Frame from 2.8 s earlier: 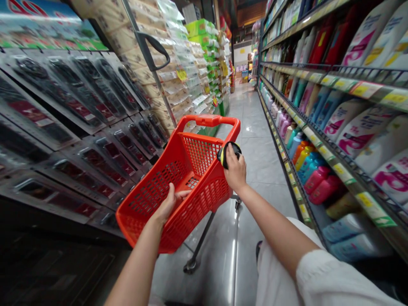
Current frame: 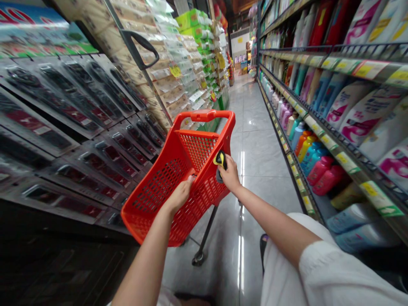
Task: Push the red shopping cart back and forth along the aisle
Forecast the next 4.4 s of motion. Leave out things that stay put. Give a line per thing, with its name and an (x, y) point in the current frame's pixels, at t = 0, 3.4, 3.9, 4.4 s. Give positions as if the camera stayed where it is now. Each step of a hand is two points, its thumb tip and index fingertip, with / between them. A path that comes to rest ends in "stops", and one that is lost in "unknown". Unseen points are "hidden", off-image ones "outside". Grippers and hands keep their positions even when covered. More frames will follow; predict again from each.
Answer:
black and yellow scrub brush: (221, 162) (229, 182) (224, 158) (221, 158)
right hand: (221, 166)/(220, 157) (224, 176)/(222, 175) (222, 164)/(224, 156) (220, 169)/(219, 159)

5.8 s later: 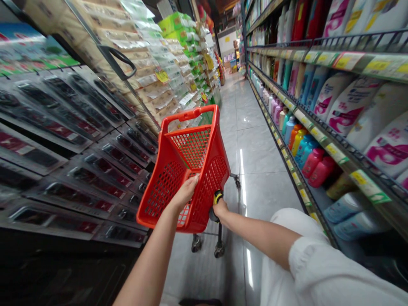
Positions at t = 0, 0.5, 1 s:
black and yellow scrub brush: (217, 201) (206, 163) (195, 199)
left hand: (202, 176)/(208, 177) (191, 184)/(203, 184) unknown
right hand: (212, 201)/(210, 194) (207, 171)/(204, 163) (202, 207)/(190, 195)

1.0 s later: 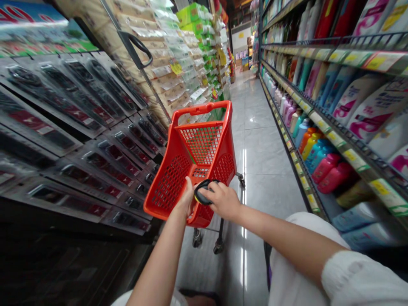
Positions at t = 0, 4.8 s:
black and yellow scrub brush: (204, 192) (223, 169)
right hand: (211, 201)/(199, 188) (224, 179)/(223, 165)

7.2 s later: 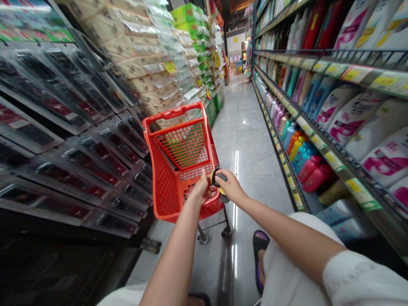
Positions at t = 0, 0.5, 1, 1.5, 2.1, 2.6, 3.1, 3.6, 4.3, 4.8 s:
red shopping cart: (182, 167) (180, 166) (179, 164) (181, 163) (181, 164) (184, 159) (180, 160) (177, 163) (181, 163) (180, 160)
black and yellow scrub brush: (219, 179) (218, 193) (213, 184) (211, 169) (212, 183) (214, 188) (216, 193) (216, 171) (216, 161) (221, 183)
left hand: (204, 169)/(219, 174) (213, 165)/(214, 176) (209, 167)/(213, 174) (207, 168)/(212, 173) (209, 165)/(212, 173) (201, 193)/(195, 196) (197, 189)/(191, 196) (204, 186)/(200, 194) (207, 188)/(203, 195) (213, 180)/(209, 187)
right hand: (216, 179)/(214, 176) (216, 190)/(213, 187) (213, 184)/(210, 179) (209, 166)/(207, 161) (214, 178)/(213, 174) unknown

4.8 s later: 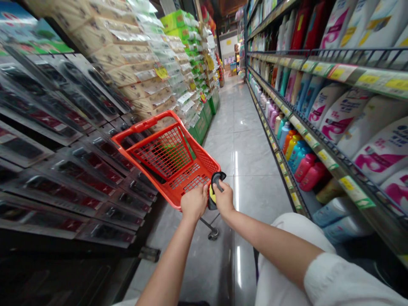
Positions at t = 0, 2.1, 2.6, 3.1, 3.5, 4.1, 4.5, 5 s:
red shopping cart: (172, 167) (167, 173) (165, 173) (165, 171) (157, 178) (152, 183) stops
black and yellow scrub brush: (215, 187) (213, 185) (223, 173) (225, 171) (222, 189) (220, 195) (220, 180) (218, 179)
left hand: (206, 185)/(203, 192) (212, 174)/(219, 184) (196, 191)/(196, 198) (208, 189)/(202, 202) (211, 186)/(208, 194) (209, 189)/(203, 198) (208, 186)/(203, 196) (211, 180)/(205, 192)
right hand: (216, 181)/(213, 178) (215, 177)/(212, 173) (222, 169)/(222, 163) (223, 165)/(222, 161) (219, 190)/(220, 182) (216, 185)/(215, 184) (217, 179)/(218, 172) (216, 178)/(218, 172)

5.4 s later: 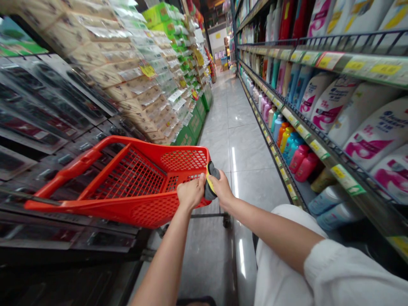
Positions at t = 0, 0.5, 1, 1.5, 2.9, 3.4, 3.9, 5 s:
red shopping cart: (142, 185) (142, 187) (144, 187) (145, 186) (135, 189) (136, 189) (133, 192) (127, 198)
black and yellow scrub brush: (211, 179) (208, 177) (208, 161) (218, 169) (223, 181) (220, 184) (216, 187) (215, 181)
left hand: (204, 175)/(201, 189) (203, 178)/(202, 186) (207, 189)/(205, 197) (198, 179)/(206, 185) (203, 179)/(206, 179) (187, 186)/(184, 193) (190, 182)/(186, 189) (195, 178)/(191, 184)
right hand: (209, 178)/(210, 173) (209, 176)/(209, 168) (208, 158)/(208, 155) (217, 169)/(218, 161) (220, 176)/(223, 172) unknown

